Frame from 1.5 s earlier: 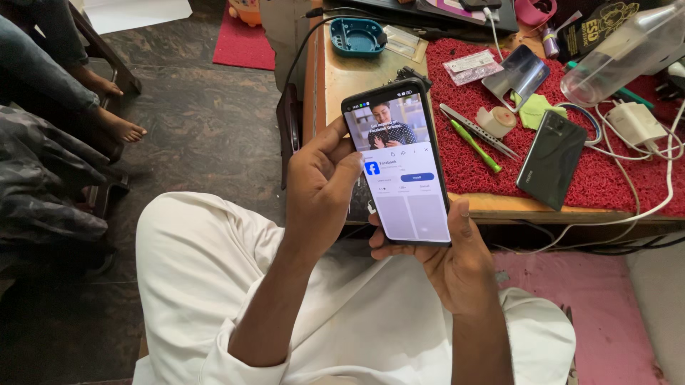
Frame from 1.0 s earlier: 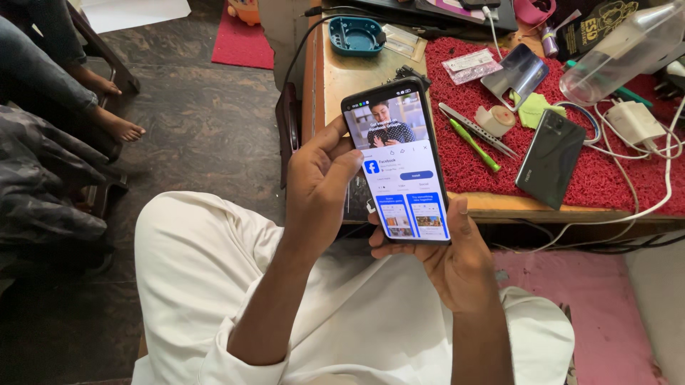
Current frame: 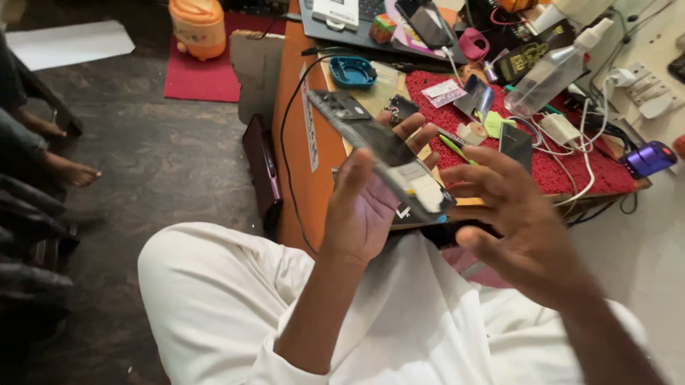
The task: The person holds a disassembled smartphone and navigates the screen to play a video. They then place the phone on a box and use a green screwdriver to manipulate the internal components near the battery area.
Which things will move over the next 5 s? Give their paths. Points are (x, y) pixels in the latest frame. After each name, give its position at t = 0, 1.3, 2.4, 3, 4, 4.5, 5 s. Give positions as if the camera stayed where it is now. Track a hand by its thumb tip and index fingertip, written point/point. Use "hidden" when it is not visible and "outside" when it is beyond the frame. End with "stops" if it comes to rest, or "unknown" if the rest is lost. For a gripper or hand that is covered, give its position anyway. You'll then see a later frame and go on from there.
smartphone with back cover removed: (381, 155) (376, 121) (329, 102) (360, 94) (376, 94) (384, 126) (387, 137)
left hand: (359, 151)/(390, 114) (320, 76)/(386, 65) (333, 77)/(327, 39) (367, 86)/(339, 58) (336, 87)/(361, 85) (348, 97)/(368, 95) (351, 102)/(373, 104)
right hand: (466, 232)/(468, 150) (434, 190)/(429, 172) (426, 153)/(411, 137) (409, 136)/(389, 110) (426, 82)/(382, 101) (413, 91)/(396, 119) (415, 101)/(396, 118)

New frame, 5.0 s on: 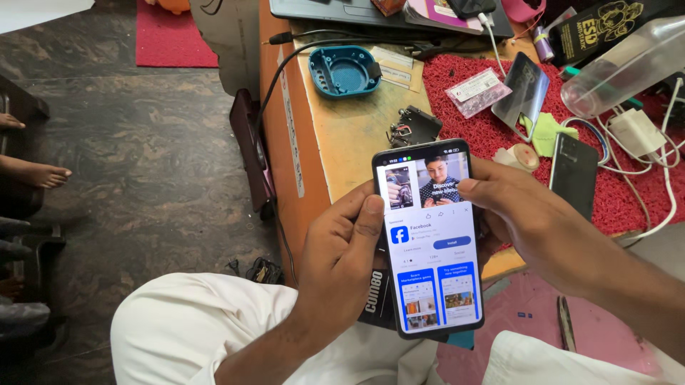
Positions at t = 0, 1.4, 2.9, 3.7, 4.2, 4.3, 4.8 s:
smartphone with back cover removed: (428, 237) (425, 218) (439, 190) (441, 188) (446, 187) (445, 186) (440, 192)
left hand: (377, 201)/(408, 188) (380, 200)/(353, 140) (410, 228)/(349, 127) (419, 232)/(341, 132) (400, 218)/(358, 131) (390, 205)/(359, 130) (384, 192)/(359, 132)
right hand: (473, 180)/(439, 186) (485, 210)/(419, 261) (526, 184)/(442, 216) (527, 190)/(448, 211) (530, 185)/(445, 211) (530, 186)/(446, 214) (521, 193)/(452, 204)

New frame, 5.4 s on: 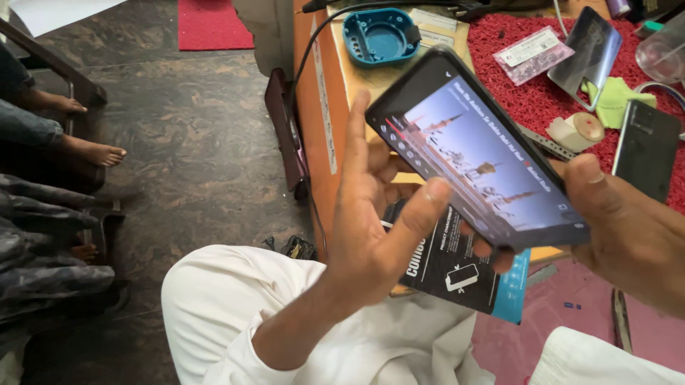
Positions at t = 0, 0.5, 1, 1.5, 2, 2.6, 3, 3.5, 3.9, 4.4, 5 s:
smartphone with back cover removed: (477, 150) (431, 191) (364, 202) (239, 234) (262, 231) (269, 237) (261, 235) hidden hidden hidden hidden
black and blue Combo LCD box: (452, 264) (452, 264) (452, 264) (439, 245) (437, 238) (436, 236) (439, 238) (436, 223) (432, 219) (428, 224) (424, 226)
left hand: (434, 191)/(365, 95) (487, 256)/(366, 115) (289, 205)/(358, 103) (199, 137)/(305, 95) (207, 148)/(308, 91) (215, 148)/(307, 89) (224, 148)/(309, 94) (334, 165)/(384, 111) (361, 173)/(400, 117) (362, 177)/(399, 111) (404, 190)/(425, 116)
right hand: (580, 162)/(491, 203) (500, 258)/(472, 156) (635, 179)/(530, 110) (463, 313)/(445, 223) (465, 299)/(444, 216) (481, 313)/(441, 216) (515, 315)/(441, 216) (525, 286)/(451, 208) (508, 262)/(451, 203) (482, 270)/(449, 209) (479, 280)/(445, 210)

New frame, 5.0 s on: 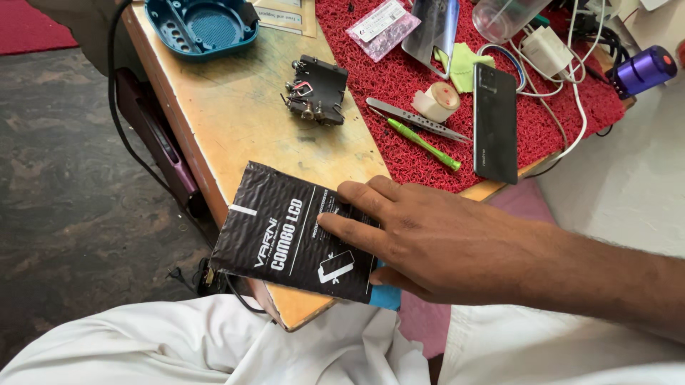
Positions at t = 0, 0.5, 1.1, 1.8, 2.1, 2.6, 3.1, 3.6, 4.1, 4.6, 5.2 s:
smartphone with back cover removed: hidden (236, 251) (247, 241) (274, 232) (275, 231) (274, 233) (267, 233) (259, 228) (261, 229) (288, 218) (327, 158)
black and blue Combo LCD box: (310, 238) (316, 258) (326, 296) stops
left hand: (188, 264)/(256, 124) (137, 314)/(208, 110) (165, 315)/(211, 108) (202, 266)/(256, 122) (203, 257)/(261, 124) (195, 259)/(261, 124) (177, 286)/(246, 117) (204, 296)/(225, 117) (225, 282)/(228, 119) (324, 261)/(234, 132) (287, 232)/(252, 144)
right hand: (376, 285)/(328, 217) (404, 269)/(358, 237) (428, 280)/(384, 218) (425, 293)/(387, 244) (424, 295)/(384, 245) (423, 304)/(387, 250) outside/(397, 242) (406, 362)/(372, 243) (411, 337)/(381, 243) (367, 286)/(314, 188) (413, 222)/(364, 156)

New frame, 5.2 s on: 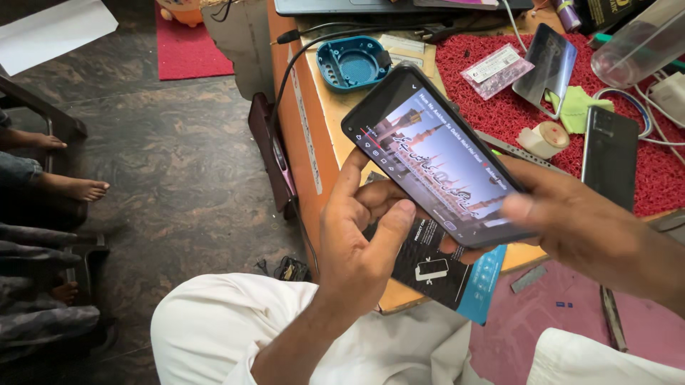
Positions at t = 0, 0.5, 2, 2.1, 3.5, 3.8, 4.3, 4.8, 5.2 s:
left hand: (406, 203)/(384, 141) (401, 183)/(386, 145) (420, 214)/(377, 124) (420, 213)/(378, 125) (396, 193)/(382, 132) (394, 189)/(382, 132) (397, 191)/(376, 132) (431, 196)/(383, 130) (407, 199)/(381, 130)
right hand: (506, 211)/(461, 162) (506, 254)/(472, 159) (510, 250)/(475, 142) (509, 250)/(476, 141) (509, 253)/(469, 138) (506, 253)/(468, 137) (508, 252)/(462, 144) stops

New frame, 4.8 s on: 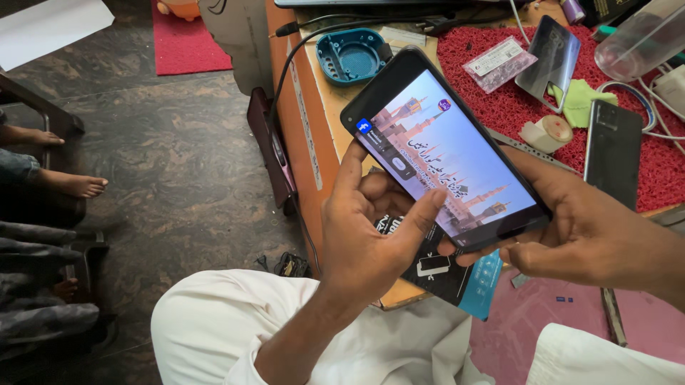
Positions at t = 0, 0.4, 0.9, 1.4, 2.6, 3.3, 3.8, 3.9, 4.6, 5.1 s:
smartphone with back cover removed: (446, 151) (448, 150) (446, 151) (445, 148) (440, 220) (434, 229) (451, 214) (448, 213) (430, 222) (423, 227)
green screwdriver: hidden hidden hidden hidden (528, 170) (528, 170) (528, 170) (528, 170) (501, 185) (510, 222)
left hand: (437, 196)/(387, 128) (412, 198)/(386, 128) (430, 197)/(381, 123) (420, 200)/(385, 124) (402, 270)/(394, 142) (395, 283)/(388, 156) (419, 260)/(412, 176) (448, 262)/(443, 197) (478, 243)/(478, 226) (474, 230)/(472, 221)
right hand: (511, 250)/(468, 145) (513, 251)/(470, 144) (511, 253)/(466, 146) (499, 232)/(460, 152) (466, 266)/(471, 186) (464, 274)/(475, 187) (557, 205)/(541, 153) (557, 182)/(545, 145) (520, 207)/(523, 201) (527, 219)/(528, 212)

